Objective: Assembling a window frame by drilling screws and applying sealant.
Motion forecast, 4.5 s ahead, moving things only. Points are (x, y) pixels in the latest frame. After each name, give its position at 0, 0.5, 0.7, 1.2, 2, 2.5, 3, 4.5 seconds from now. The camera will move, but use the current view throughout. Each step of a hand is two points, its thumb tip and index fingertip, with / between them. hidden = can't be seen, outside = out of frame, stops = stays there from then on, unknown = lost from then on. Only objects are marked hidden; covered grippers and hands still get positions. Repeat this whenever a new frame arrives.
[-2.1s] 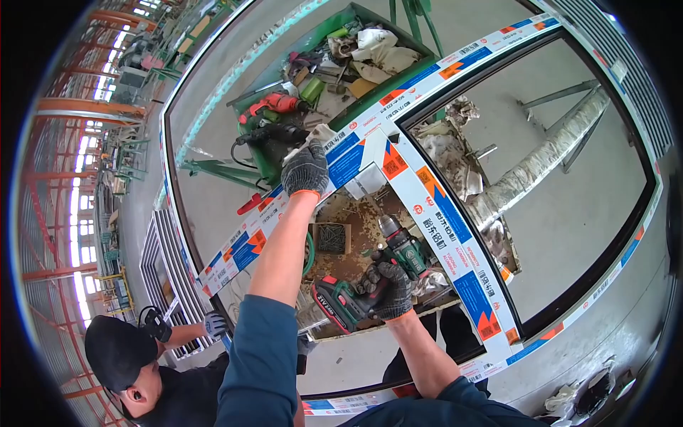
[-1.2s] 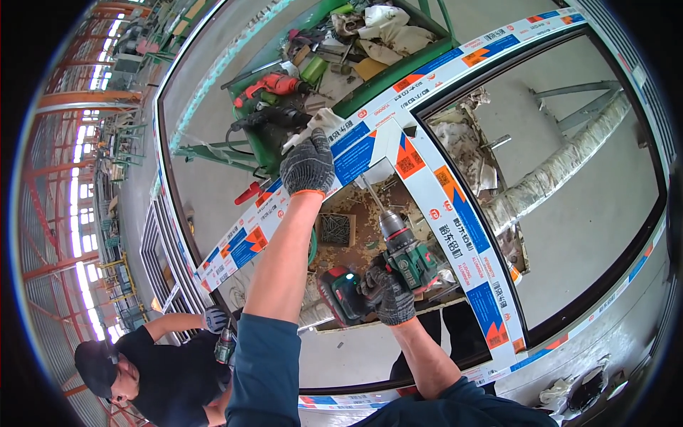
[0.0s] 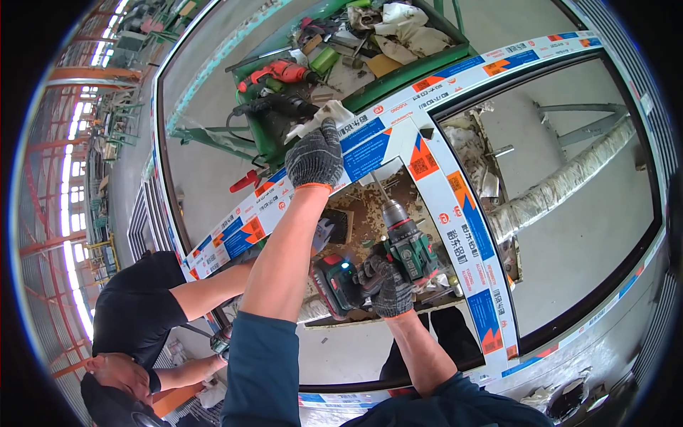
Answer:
green and black cordless drill: (391, 264) (452, 342) (515, 324) (515, 325) (474, 371) (483, 401) outside (379, 317)
left hand: (335, 130)/(325, 129) (330, 146)/(326, 143) (386, 222)/(386, 212) (414, 198)/(415, 193) (330, 354)/(329, 351) (346, 415)/(345, 408) (382, 415)/(395, 396) (379, 320)/(389, 317)
right hand: (377, 259)/(375, 252) (459, 351)/(446, 335) (516, 331)/(506, 312) (521, 332)/(512, 313) (469, 391)/(462, 374) (472, 416)/(459, 396) outside (450, 260)/(446, 259)

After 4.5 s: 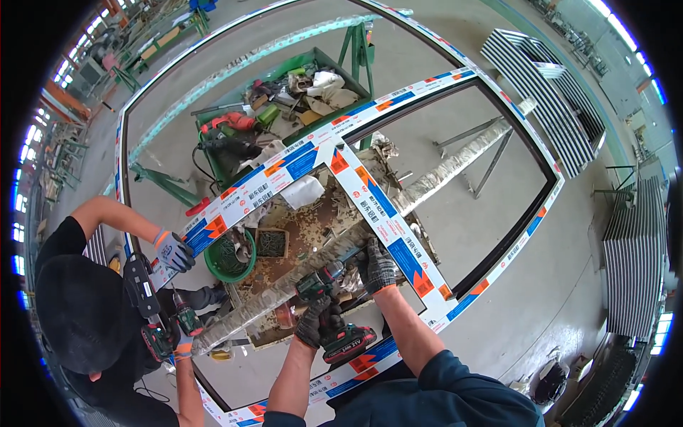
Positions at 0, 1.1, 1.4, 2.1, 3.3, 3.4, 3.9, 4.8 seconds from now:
green and black cordless drill: (324, 299) (325, 299) (324, 298) (324, 300) (330, 295) (333, 294) (340, 289) (428, 312)
left hand: (325, 300)/(333, 299) (332, 305)/(338, 299) (332, 306)/(337, 300) (334, 308)/(338, 304) (342, 303)/(346, 300) (344, 300)/(348, 299) (347, 293)/(355, 295) (339, 302)/(342, 288)
right hand: (371, 239)/(368, 240) (402, 271)/(422, 227) (402, 269)/(421, 230) (403, 269)/(420, 230) (402, 269)/(419, 231) (404, 269)/(420, 232) (408, 270)/(421, 234) (418, 330)/(411, 320)

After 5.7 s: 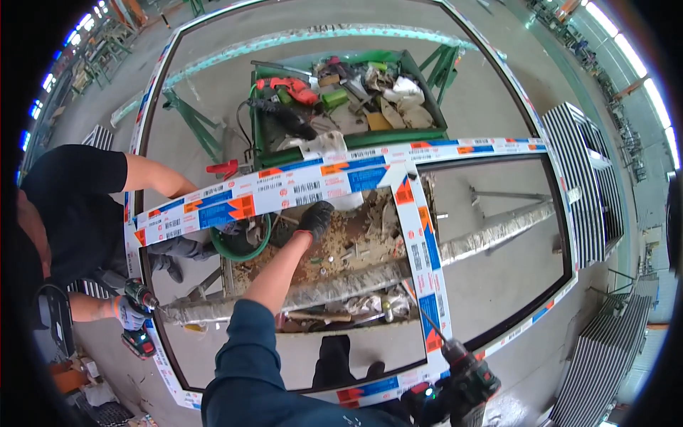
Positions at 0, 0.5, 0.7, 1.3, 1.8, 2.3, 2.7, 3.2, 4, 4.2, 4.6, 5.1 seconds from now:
green and black cordless drill: (461, 382) (444, 377) (446, 385) (435, 386) (436, 284) (420, 290) (418, 291) stops
left hand: (336, 209)/(336, 204) (327, 346)/(334, 336) (324, 376)/(333, 365) (344, 409)/(349, 401) (412, 339)/(413, 336) (415, 356)/(412, 353) (417, 356)/(414, 354) (414, 356)/(412, 354) (411, 360)/(413, 356) stops
right hand: (449, 375)/(453, 359) (436, 386)/(431, 382) (438, 396)/(434, 391) (445, 397)/(434, 392) (446, 296)/(448, 290) (431, 301)/(434, 297) (429, 303)/(434, 299) stops

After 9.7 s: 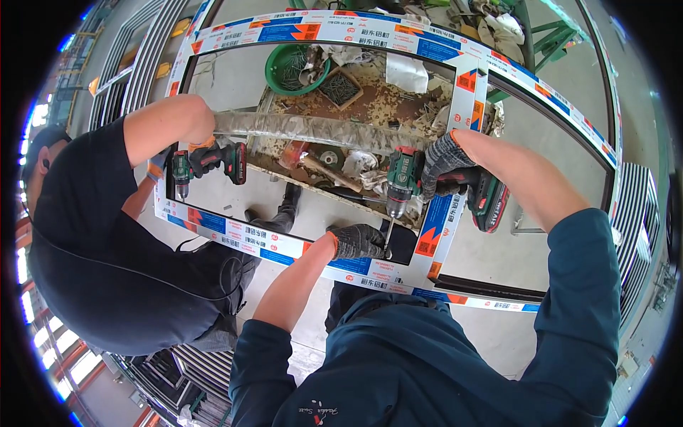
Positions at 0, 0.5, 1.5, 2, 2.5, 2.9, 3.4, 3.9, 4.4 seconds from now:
green and black cordless drill: (420, 176) (421, 178) (443, 186) (445, 184) (447, 187) (454, 198) (447, 192) (445, 192) (446, 197)
left hand: (381, 256)/(384, 256) (377, 251)/(381, 249) (423, 166)/(408, 147) (423, 170)/(409, 150) (424, 174)/(409, 153) (440, 180)/(433, 160) (427, 173)/(419, 157) (428, 171)/(427, 159) (429, 180)/(425, 167)
right hand: (429, 197)/(439, 192) (429, 198)/(440, 192) (430, 199)/(440, 195) (430, 204)/(433, 199) (432, 206)/(432, 203) (440, 216)/(444, 213) (432, 206)/(437, 206) (431, 204)/(439, 207) (428, 211)/(437, 212)

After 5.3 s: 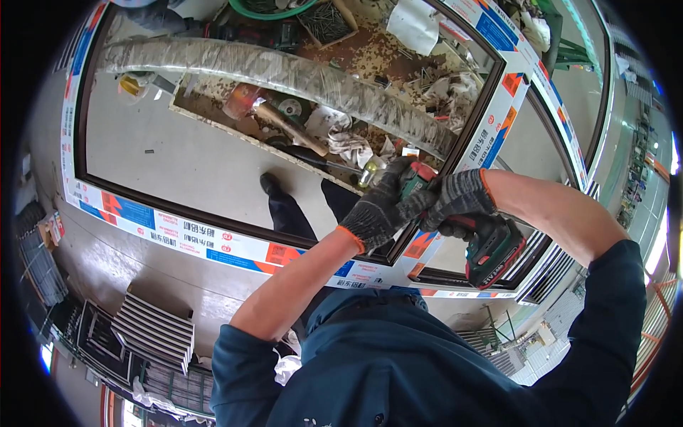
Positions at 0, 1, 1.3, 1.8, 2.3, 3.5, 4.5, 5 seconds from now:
green and black cordless drill: (448, 217) (449, 233) (448, 236) (455, 258) (441, 254) (448, 243) (438, 222) (443, 231)
left hand: (427, 202)/(416, 165) (330, 270)/(321, 271) (327, 275)/(320, 277) (331, 284)/(320, 280) (329, 275)/(318, 277) (334, 292)/(321, 284) (340, 300)/(323, 281) (340, 303)/(326, 285)
right hand: (427, 230)/(430, 227) (443, 249)/(428, 235) (450, 243)/(436, 232) (464, 265)/(446, 255) (449, 267)/(429, 254) (419, 266)/(402, 257) (457, 227)/(446, 212) (453, 249)/(435, 231)

